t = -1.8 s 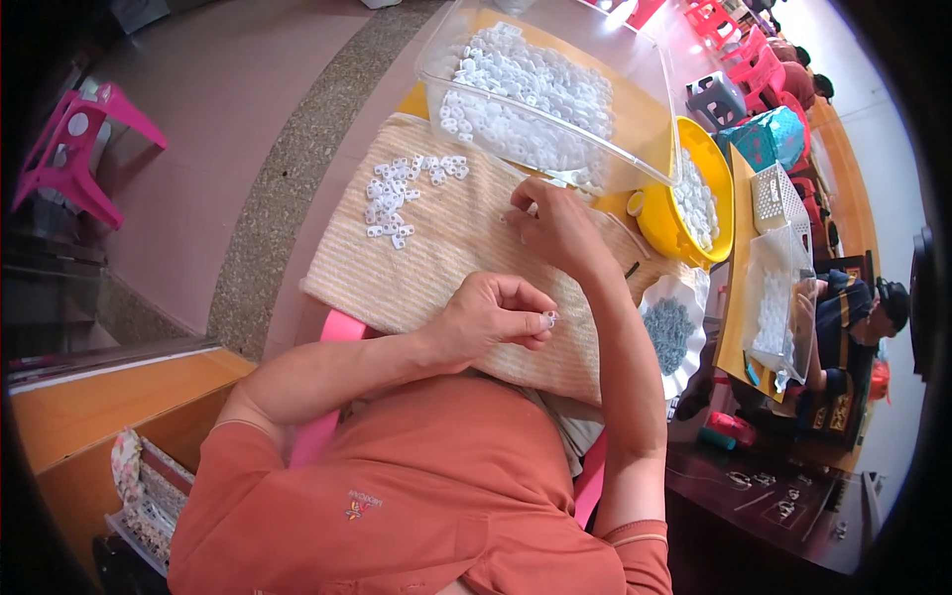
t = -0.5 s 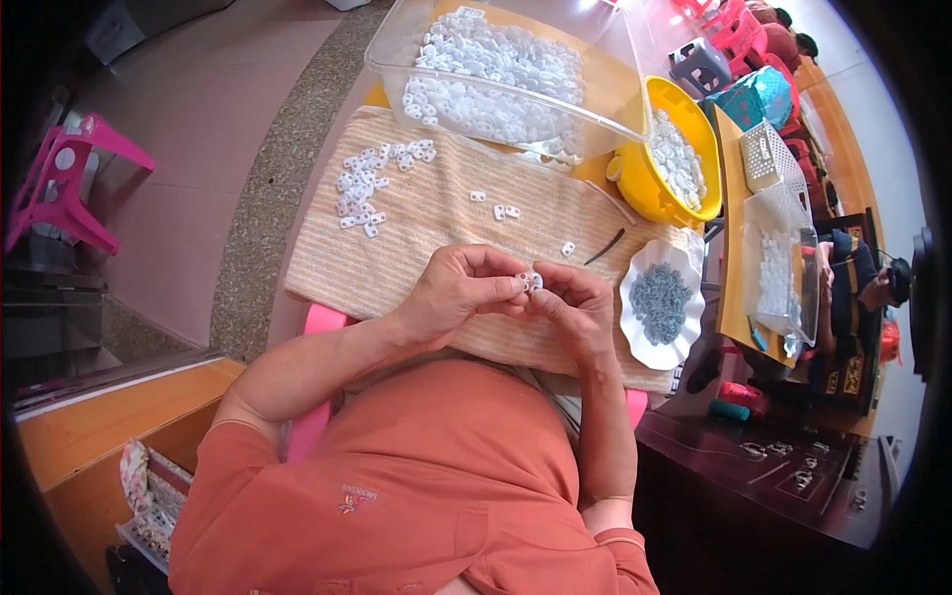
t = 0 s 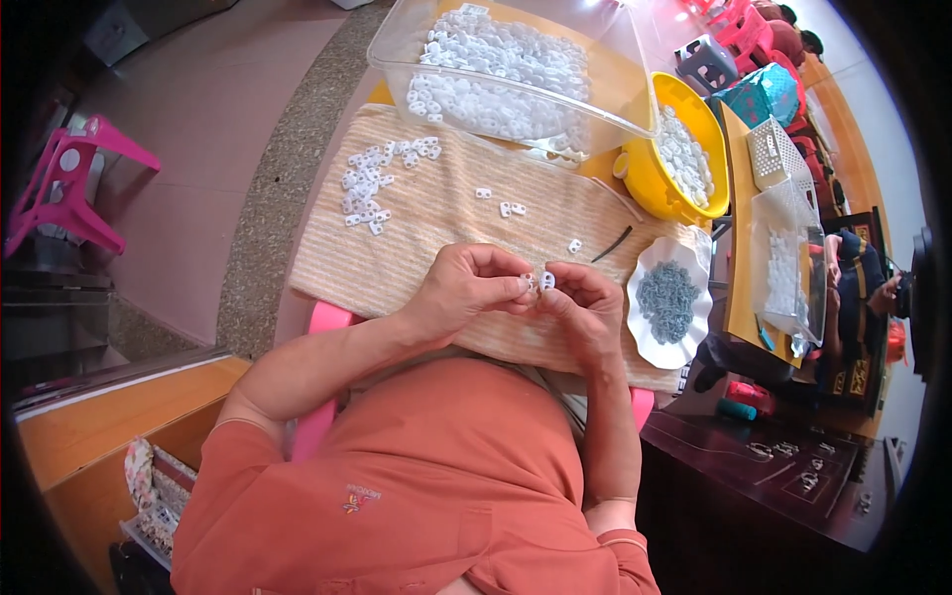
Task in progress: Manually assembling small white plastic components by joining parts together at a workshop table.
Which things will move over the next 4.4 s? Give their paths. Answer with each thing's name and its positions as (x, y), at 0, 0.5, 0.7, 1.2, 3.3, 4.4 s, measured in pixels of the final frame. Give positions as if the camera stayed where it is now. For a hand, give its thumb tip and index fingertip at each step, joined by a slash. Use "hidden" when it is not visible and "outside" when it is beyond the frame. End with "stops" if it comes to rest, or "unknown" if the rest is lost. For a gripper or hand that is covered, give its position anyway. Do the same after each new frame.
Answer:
small white plastic base piece: (530, 281) (528, 280) (528, 282) (529, 283) (536, 299) hidden
white plastic cover piece with holes: (547, 281) (549, 280) (548, 281) (548, 281) (544, 298) (707, 171)
left hand: (522, 284)/(530, 274) (522, 284)/(529, 274) (523, 285)/(531, 275) (524, 286)/(530, 277) (529, 295)/(522, 294) (537, 297)/(532, 302)
right hand: (544, 294)/(546, 267) (547, 292)/(548, 267) (545, 292)/(547, 268) (547, 293)/(547, 267) (537, 310)/(542, 279) (703, 178)/(714, 169)

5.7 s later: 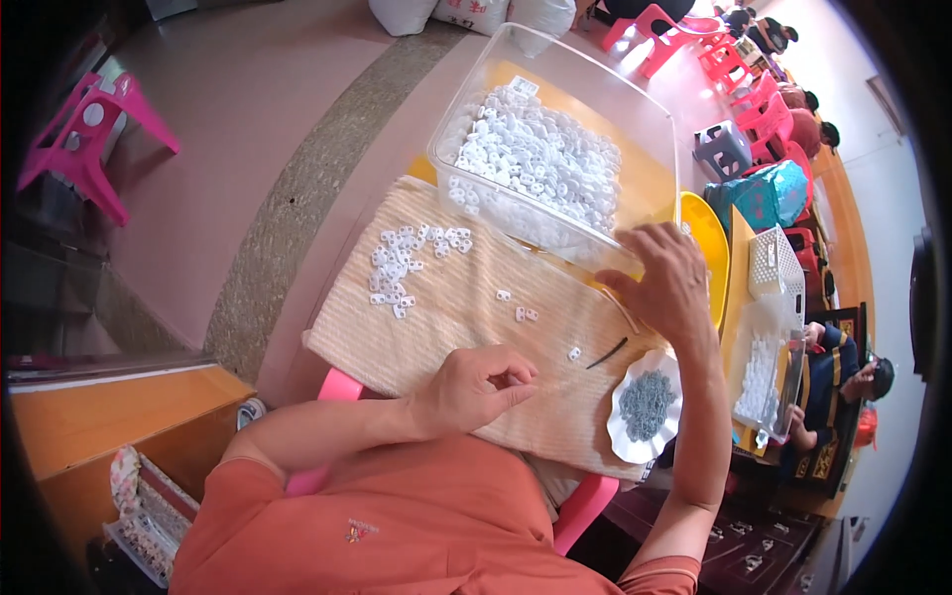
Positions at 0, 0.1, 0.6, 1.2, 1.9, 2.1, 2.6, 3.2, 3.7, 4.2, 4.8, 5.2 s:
handful of white oval plastic covers: hidden hidden hidden hidden hidden hidden hidden hidden hidden (551, 146) (567, 150) (616, 134)
left hand: (529, 388)/(528, 380) (531, 393)/(530, 382) (531, 401)/(531, 389) (530, 402)/(528, 393) (534, 397)/(532, 385) (532, 396)/(530, 387) (528, 398)/(525, 387) (529, 410)/(533, 400) (528, 418)/(533, 404) (529, 414)/(532, 404) (530, 397)/(529, 388) (525, 396)/(520, 387)
right hand: (617, 263)/(630, 240) (607, 263)/(629, 258) (619, 258)/(645, 270) (621, 260)/(649, 273) (614, 282)/(644, 297) (613, 266)/(645, 278) (600, 242)/(611, 227) (548, 161)/(579, 144) (521, 171)/(539, 139) (535, 151)/(548, 148) (557, 153)/(577, 163) (605, 135)/(611, 151)

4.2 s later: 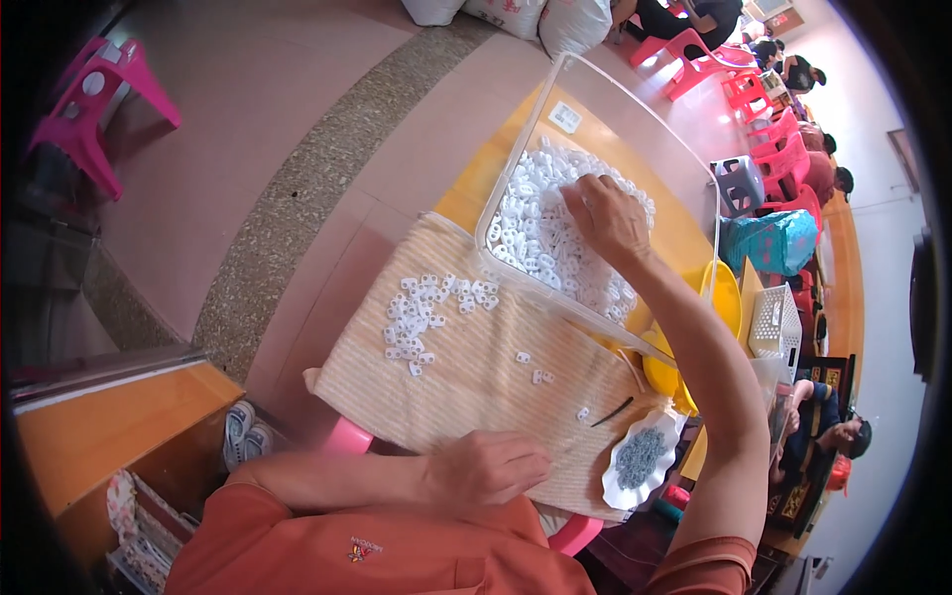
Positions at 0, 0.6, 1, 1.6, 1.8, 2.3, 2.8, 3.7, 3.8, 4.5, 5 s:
handful of white oval plastic covers: (586, 193) (604, 203) (666, 208) (566, 366) (562, 368) (597, 357) (623, 376) (630, 384) stops
left hand: (535, 477)/(540, 469) (538, 462)/(539, 455) (532, 458)/(529, 452) (531, 450)/(526, 445) (530, 450)/(524, 446) (522, 445)/(525, 441) (573, 421)/(579, 411) (567, 412)/(570, 404) (567, 412)/(567, 407) (584, 412)/(576, 399) (573, 414)/(573, 407)
right hand: (569, 197)/(582, 194) (595, 206)/(611, 216) (656, 210)/(655, 220) (560, 369)/(574, 370) (554, 367)/(567, 365) (586, 363)/(592, 365) (612, 374)/(606, 376) (620, 379)/(611, 386) (620, 378)/(611, 385) (622, 383)/(610, 388) (629, 381)/(617, 388)

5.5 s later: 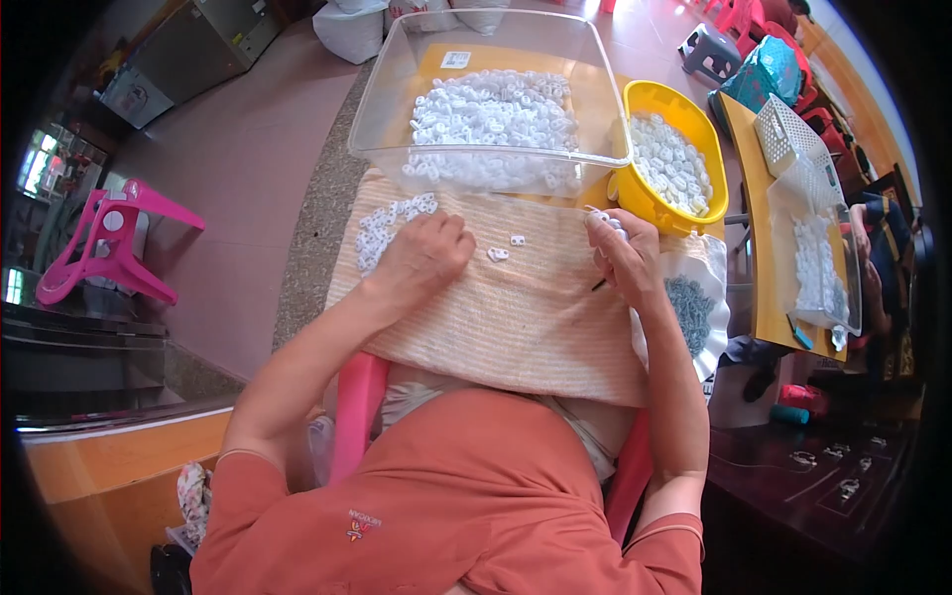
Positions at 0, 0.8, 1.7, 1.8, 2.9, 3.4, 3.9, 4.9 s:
handful of white oval plastic covers: (607, 222) (543, 234) (543, 229) (545, 230) (543, 232) (543, 234) (543, 234) (515, 262)
pile of small white plastic pieces: (378, 231) (378, 231) (378, 231) (378, 231) (378, 231) (378, 231) (378, 231) (391, 252)
left hand: (458, 252)/(456, 249) (497, 261)/(502, 252) (444, 241)/(437, 204) (446, 237)/(436, 200) (441, 226)/(428, 224) (463, 229)/(462, 218) (461, 267)/(467, 256) (364, 234)/(360, 213)
right hand: (595, 218)/(595, 237) (529, 236)/(538, 256) (531, 227)/(545, 252) (532, 226)/(546, 252) (531, 229)/(546, 253) (531, 232)/(547, 255) (531, 230)/(544, 255) (528, 277)/(536, 254)

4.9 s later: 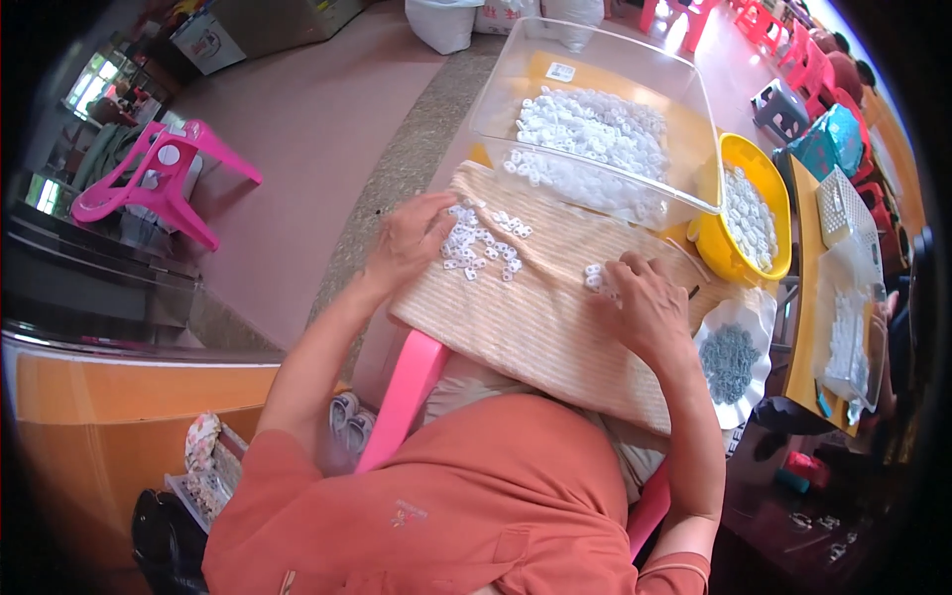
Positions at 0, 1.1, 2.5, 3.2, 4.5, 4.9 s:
handful of white oval plastic covers: (599, 280) (614, 292) stops
pile of small white plastic pieces: (476, 244) (471, 244) (461, 244) hidden (488, 267) (493, 261)
left hand: (453, 221)/(451, 199) (453, 221)/(470, 208) (444, 212)/(447, 181) (436, 199)/(452, 187) (451, 212)/(465, 204) (466, 223)/(477, 206)
right hand: (606, 297)/(615, 275) (500, 234)/(506, 223) (488, 236)/(474, 221) (461, 259)/(453, 241) (504, 250)/(496, 232) (537, 243)/(517, 223)

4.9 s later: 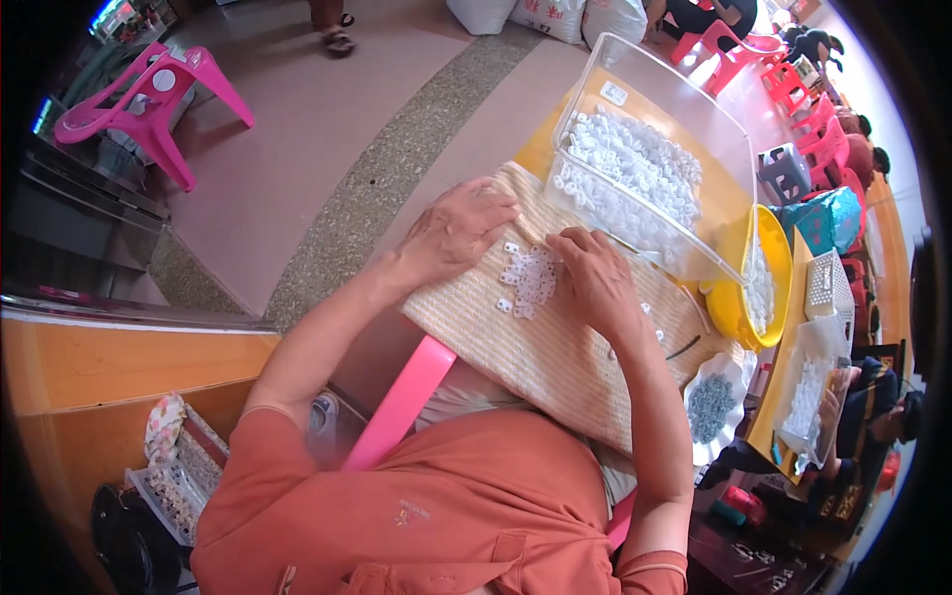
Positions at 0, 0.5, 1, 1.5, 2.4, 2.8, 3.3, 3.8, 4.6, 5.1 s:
pile of small white plastic pieces: (530, 278) (530, 278) (530, 278) (536, 289) (594, 312) stops
small white plastic base piece: hidden hidden hidden hidden hidden hidden (565, 290) (586, 324) (595, 363) (593, 369)
left hand: (503, 229)/(517, 213) (506, 242)/(522, 225) (505, 242)/(524, 228) (523, 324)/(537, 272) (528, 309)/(530, 297) (530, 300)/(532, 296) (559, 292)/(562, 283) (577, 322)/(588, 315) (592, 363)/(596, 356) (589, 374)/(597, 362)
right hand: (572, 266)/(556, 241) (570, 261)/(560, 248) (552, 264)/(550, 254) (616, 346)/(620, 339) (660, 414)/(664, 410) (662, 435)/(664, 427) (686, 440)/(691, 434) (694, 441)/(700, 436) (648, 397)/(648, 385) (642, 393)/(646, 391)

